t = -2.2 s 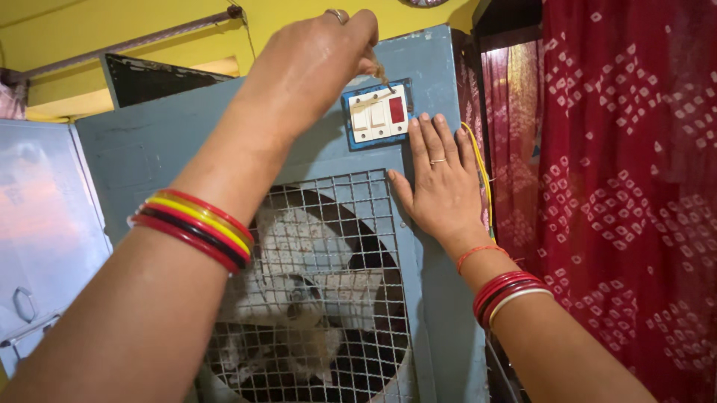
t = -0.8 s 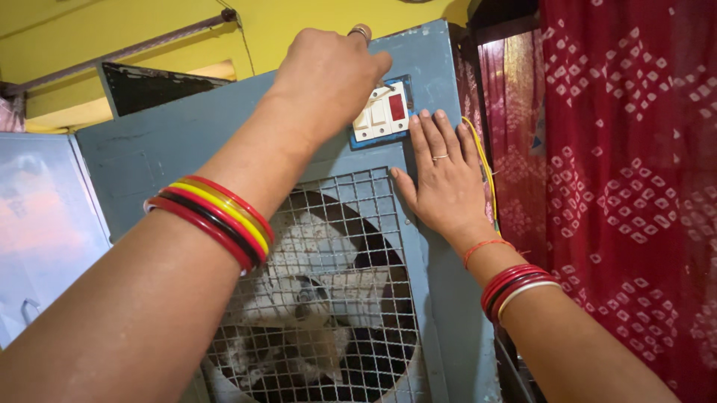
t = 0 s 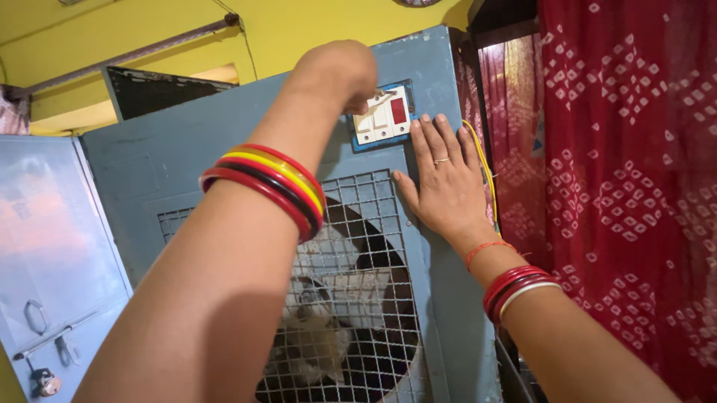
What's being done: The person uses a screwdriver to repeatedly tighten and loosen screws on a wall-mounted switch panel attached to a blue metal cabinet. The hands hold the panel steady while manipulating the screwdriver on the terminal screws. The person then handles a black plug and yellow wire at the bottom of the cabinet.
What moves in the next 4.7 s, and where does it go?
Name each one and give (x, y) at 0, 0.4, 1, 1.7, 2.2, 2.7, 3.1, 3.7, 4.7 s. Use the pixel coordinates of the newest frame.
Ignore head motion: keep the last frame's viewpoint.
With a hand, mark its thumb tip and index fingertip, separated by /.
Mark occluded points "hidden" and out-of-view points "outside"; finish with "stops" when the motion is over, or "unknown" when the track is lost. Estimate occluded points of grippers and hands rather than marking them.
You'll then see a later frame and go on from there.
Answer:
small tester screwdriver: (380, 92) (356, 80) (379, 90) (381, 85) (382, 81) (370, 88) (378, 138) (391, 134) (385, 133)
left hand: (352, 103)/(353, 89) (353, 86)/(342, 73) (359, 89)/(353, 85) (373, 78)/(372, 80) (371, 64)/(372, 69) (363, 87)/(350, 97) (369, 147)/(370, 139) (369, 140)/(372, 139) (369, 133)/(361, 130)

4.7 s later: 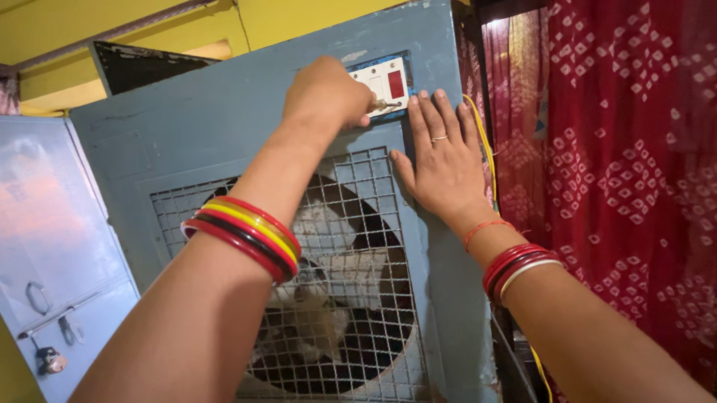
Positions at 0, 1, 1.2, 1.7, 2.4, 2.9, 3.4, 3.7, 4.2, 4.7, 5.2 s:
small tester screwdriver: (380, 105) (384, 167) (406, 201) (450, 289) outside outside outside outside outside outside outside
yellow electrical wire: (491, 162) (491, 162) (491, 162) (500, 268) (533, 358) outside outside outside outside outside outside
left hand: (364, 106)/(355, 102) (383, 187)/(383, 164) (404, 221)/(402, 198) (458, 304)/(450, 284) outside outside outside outside outside outside outside
right hand: (395, 152)/(416, 98) (427, 179)/(434, 122) (461, 214)/(492, 159) (499, 284)/(492, 276) outside outside outside outside outside outside outside

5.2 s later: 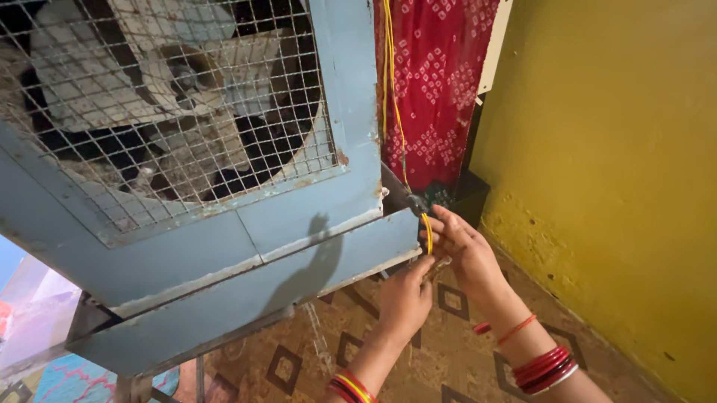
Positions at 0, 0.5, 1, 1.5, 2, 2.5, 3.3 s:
small tester screwdriver: (437, 266) (426, 282) (487, 293) (562, 384) outside outside outside
yellow electrical wire: (402, 151) (419, 170) (451, 210) (494, 263) (487, 318) outside outside
black two-pin plug: (418, 205) (461, 238) (513, 306) (573, 396) outside outside outside
left hand: (427, 282)/(433, 257) (443, 289)/(440, 275) (495, 320)/(494, 293) outside/(576, 392) outside outside outside
right hand: (455, 218)/(436, 208) (468, 259)/(459, 241) (529, 327)/(514, 306) outside/(589, 393) outside outside outside

